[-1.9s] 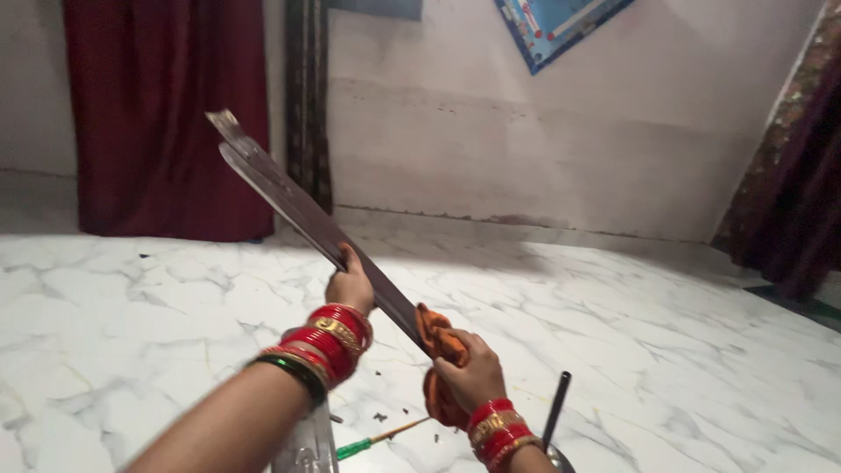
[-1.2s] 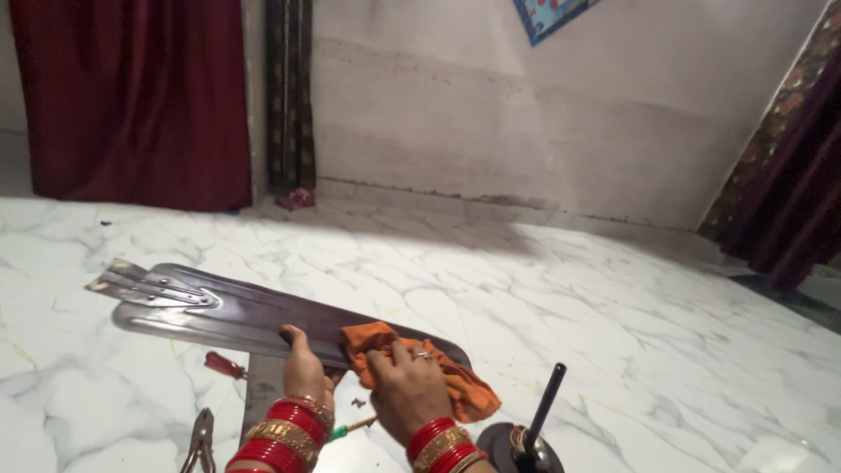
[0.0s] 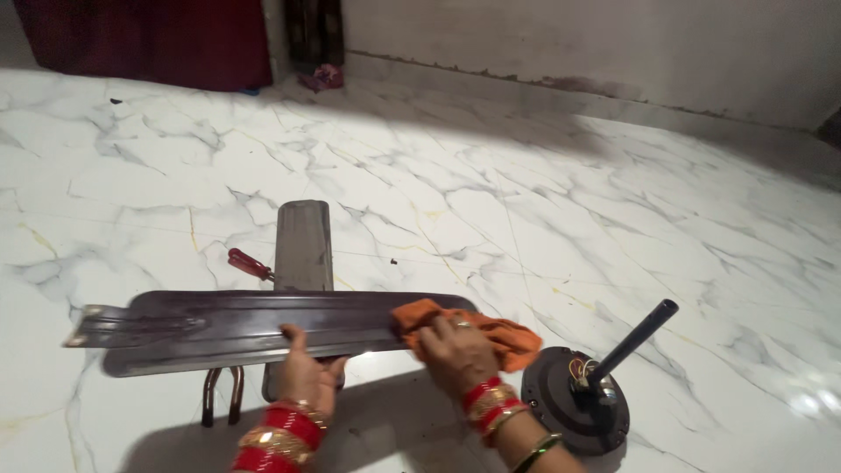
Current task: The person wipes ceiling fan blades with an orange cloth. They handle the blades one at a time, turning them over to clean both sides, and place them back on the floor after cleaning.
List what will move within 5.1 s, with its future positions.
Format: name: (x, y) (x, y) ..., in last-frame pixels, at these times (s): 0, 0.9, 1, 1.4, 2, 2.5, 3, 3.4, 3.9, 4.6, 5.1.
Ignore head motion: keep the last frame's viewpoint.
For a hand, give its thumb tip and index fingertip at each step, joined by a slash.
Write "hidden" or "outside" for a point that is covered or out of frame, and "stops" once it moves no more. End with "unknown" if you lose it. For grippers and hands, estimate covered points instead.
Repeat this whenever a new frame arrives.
dark brown fan blade: (282, 327) (290, 319) (283, 317) (265, 319) (310, 289) (289, 320) (275, 316) (302, 289) (347, 295) (329, 287) (354, 276)
orange cloth: (467, 334) (508, 349) (515, 352) (480, 322) (375, 340) (453, 388) (425, 304) (413, 333) (424, 334) (418, 348) (434, 331)
left hand: (289, 321)/(302, 339) (295, 315)/(307, 329) (283, 312)/(303, 320) (280, 317)/(290, 327) (298, 273)/(293, 331) (248, 281)/(266, 324) (246, 294)/(272, 342) (291, 288)/(309, 332) (319, 288)/(366, 297) (289, 281)/(332, 298) (324, 279)/(374, 294)
right hand: (422, 340)/(433, 343) (478, 354)/(482, 354) (479, 355)/(484, 349) (480, 309)/(494, 290) (362, 312)/(376, 310) (437, 358)/(443, 363) (421, 298)/(454, 268) (373, 350)/(374, 313) (359, 338)/(359, 300) (372, 374)/(366, 339) (370, 347)/(367, 319)

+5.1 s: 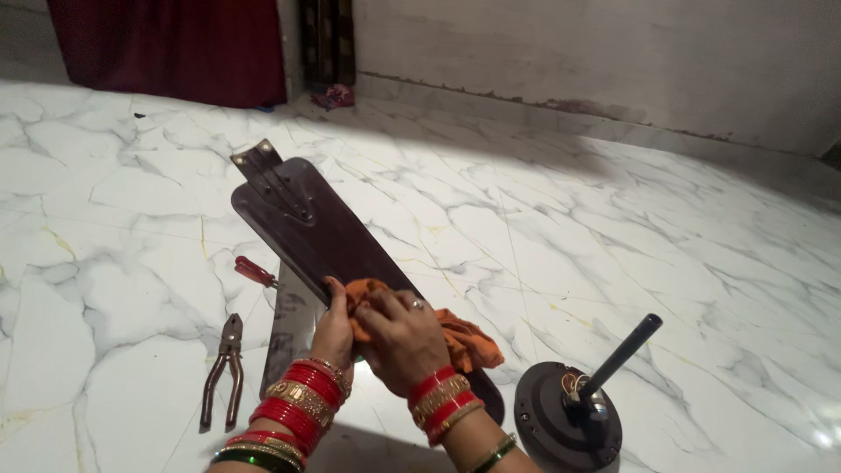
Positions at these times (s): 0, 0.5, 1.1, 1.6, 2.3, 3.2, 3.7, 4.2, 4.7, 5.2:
dark brown fan blade: (352, 276) (323, 274) (323, 270) (293, 268) (331, 286) (337, 304) (378, 332) (365, 348) (366, 349) (369, 357)
orange cloth: (427, 328) (414, 355) (423, 352) (448, 360) (483, 384) (513, 363) (456, 316) (490, 290) (445, 325) (493, 317)
left hand: (323, 277)/(371, 295) (292, 278)/(316, 306) (293, 275)/(334, 301) (260, 272)/(292, 313) (338, 289)/(262, 289) (342, 313)/(351, 308) (391, 300)/(386, 295) (401, 266)/(374, 318) (401, 287)/(376, 320) (402, 309)/(376, 330)
right hand: (365, 342)/(363, 316) (369, 361)/(374, 325) (378, 345)/(392, 312) (449, 333)/(463, 319) (487, 322)/(489, 324) (527, 292)/(530, 297) (453, 311)/(444, 275) (486, 276)/(493, 246) (421, 315)/(427, 273) (508, 272)/(513, 278)

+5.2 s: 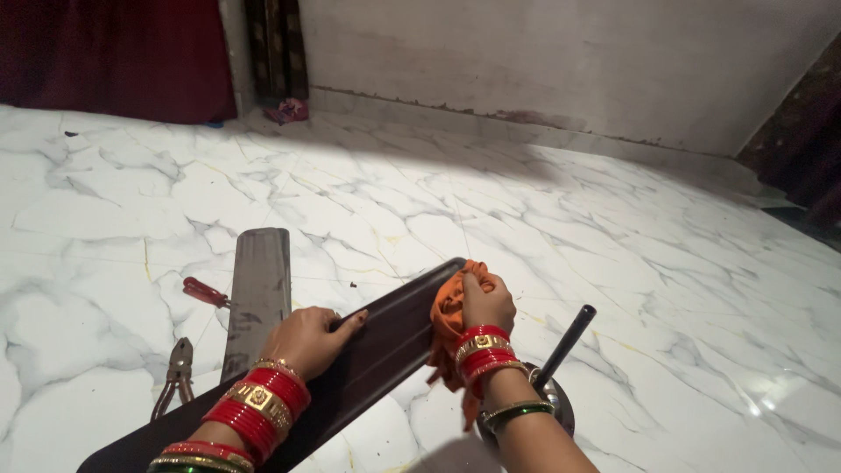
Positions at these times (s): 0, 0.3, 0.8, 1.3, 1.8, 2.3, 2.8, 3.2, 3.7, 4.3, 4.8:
dark brown fan blade: (328, 371) (351, 337) (368, 354) (326, 330) (378, 339) (337, 374) (318, 376) (302, 382) (295, 387) (291, 374) (262, 370)
orange cloth: (453, 322) (382, 330) (433, 312) (359, 360) (441, 342) (454, 344) (424, 357) (448, 330) (408, 344) (420, 347) (388, 383)
left hand: (361, 319)/(336, 342) (340, 281)/(329, 322) (359, 301)/(346, 333) (280, 272)/(299, 315) (349, 295)/(314, 232) (374, 329)/(335, 341) (345, 313)/(320, 348) (332, 322)/(299, 357) (322, 327)/(293, 360) (310, 311)/(286, 347) (261, 318)/(246, 356)
right hand: (466, 276)/(472, 282) (400, 279)/(410, 282) (441, 253)/(438, 267) (354, 328)/(362, 333) (414, 321)/(417, 318) (422, 332)/(417, 325) (355, 345)/(358, 307) (432, 301)/(442, 280) (389, 327)/(396, 300) (437, 293)/(432, 310) (382, 345)/(400, 342)

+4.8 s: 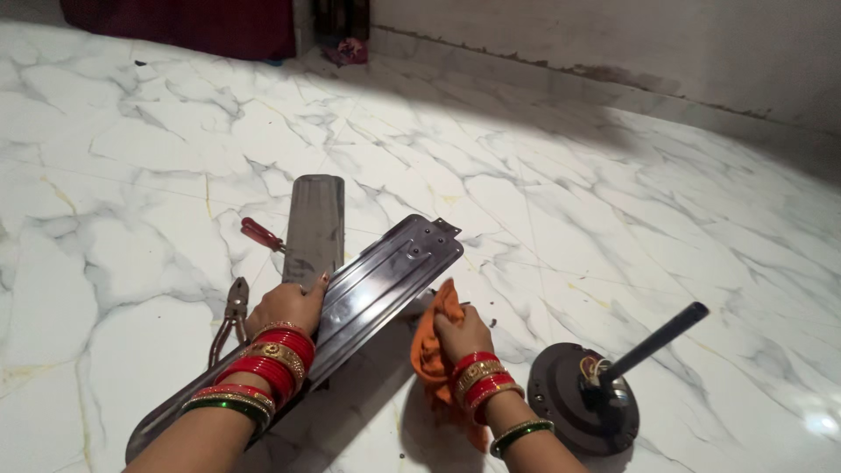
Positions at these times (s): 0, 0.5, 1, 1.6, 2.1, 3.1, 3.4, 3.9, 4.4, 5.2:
dark brown fan blade: (322, 328) (319, 336) (338, 331) (407, 301) (524, 229) (624, 321) (601, 313) (589, 315) (582, 312) (600, 325)
orange cloth: (436, 355) (425, 366) (445, 375) stops
left hand: (324, 278)/(308, 313) (332, 282)/(312, 315) (378, 276)/(346, 301) (387, 254)/(375, 247) (430, 215)/(391, 179) (482, 345)/(483, 310) (473, 353)/(474, 317) (458, 354)/(456, 320) (465, 343)/(454, 312) (430, 351)/(422, 323)
right hand: (439, 318)/(455, 317) (432, 321)/(468, 299) (458, 341)/(456, 268) (541, 332)/(541, 332) (675, 278)/(670, 270) (677, 363)/(656, 345) (648, 360)/(636, 341) (634, 357)/(627, 348) (623, 387)/(613, 347) (700, 294)/(693, 280)

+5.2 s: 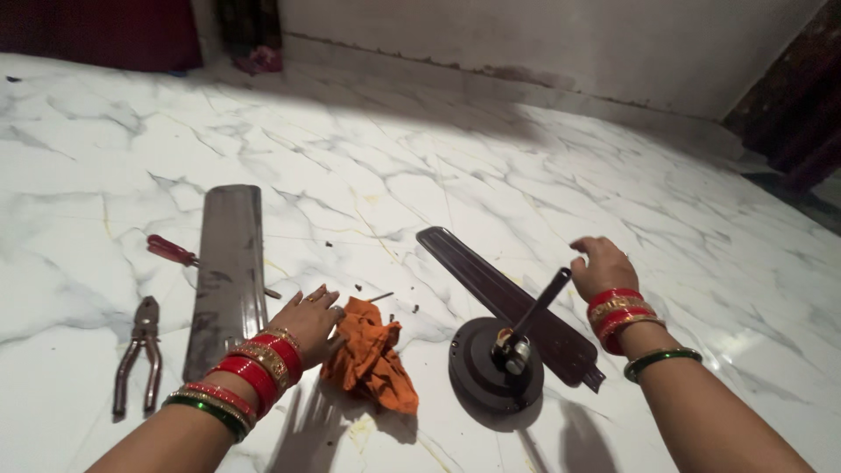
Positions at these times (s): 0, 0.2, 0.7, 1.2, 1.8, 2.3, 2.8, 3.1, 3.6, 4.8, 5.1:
orange cloth: (368, 357) (368, 357) (368, 357) (368, 357) (367, 364) (362, 360) (362, 360) (364, 357) (364, 359) (445, 355) (448, 341)
dusty grey-brown fan blade: (229, 279) (229, 279) (229, 279) (229, 279) (229, 279) (229, 279) (237, 280) (245, 280) (251, 269) (358, 337) (352, 321)
left hand: (343, 340)/(338, 315) (312, 350)/(304, 331) (260, 347)/(248, 334) (268, 343)/(262, 320) (236, 342)/(188, 315) (239, 339)/(189, 334) (241, 342)/(201, 354) (246, 319)/(211, 334) (220, 294)/(222, 307) (311, 328)/(309, 344) (296, 286)/(307, 328)
right hand: (577, 261)/(574, 249) (545, 246)/(541, 234) (594, 233)/(583, 227) (441, 235)/(434, 229) (328, 362)/(340, 321) (325, 375)/(340, 324) (327, 376)/(341, 324) (327, 375)/(343, 324) (330, 376)/(345, 323) (390, 372)/(377, 337) (395, 337)/(389, 307)

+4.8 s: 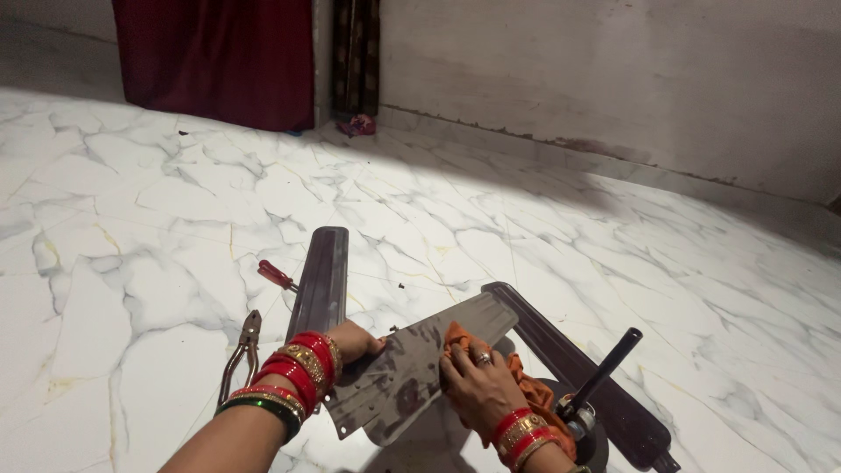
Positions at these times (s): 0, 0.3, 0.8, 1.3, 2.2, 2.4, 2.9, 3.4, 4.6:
orange cloth: (502, 384) (505, 372) (494, 375) (482, 394) (337, 347) (363, 352) (370, 351) (387, 355) (398, 349)
dusty grey-brown fan blade: (423, 357) (420, 342) (424, 331) (421, 344) (425, 352) (432, 356) (425, 348) (423, 340) (426, 335)
left hand: (388, 341)/(383, 356) (386, 301)/(387, 339) (324, 283)/(375, 297) (333, 303)/(355, 320) (300, 293)/(347, 303) (330, 312)/(354, 330) (304, 283)/(341, 303) (291, 281)/(346, 306) (292, 272)/(350, 315)
right hand: (453, 389)/(445, 355) (459, 359)/(455, 331) (451, 356)/(447, 319) (448, 381)/(446, 352) (328, 348)/(330, 313) (364, 345)/(368, 315) (355, 354)/(365, 319) (347, 362)/(335, 337) (344, 367)/(332, 350)

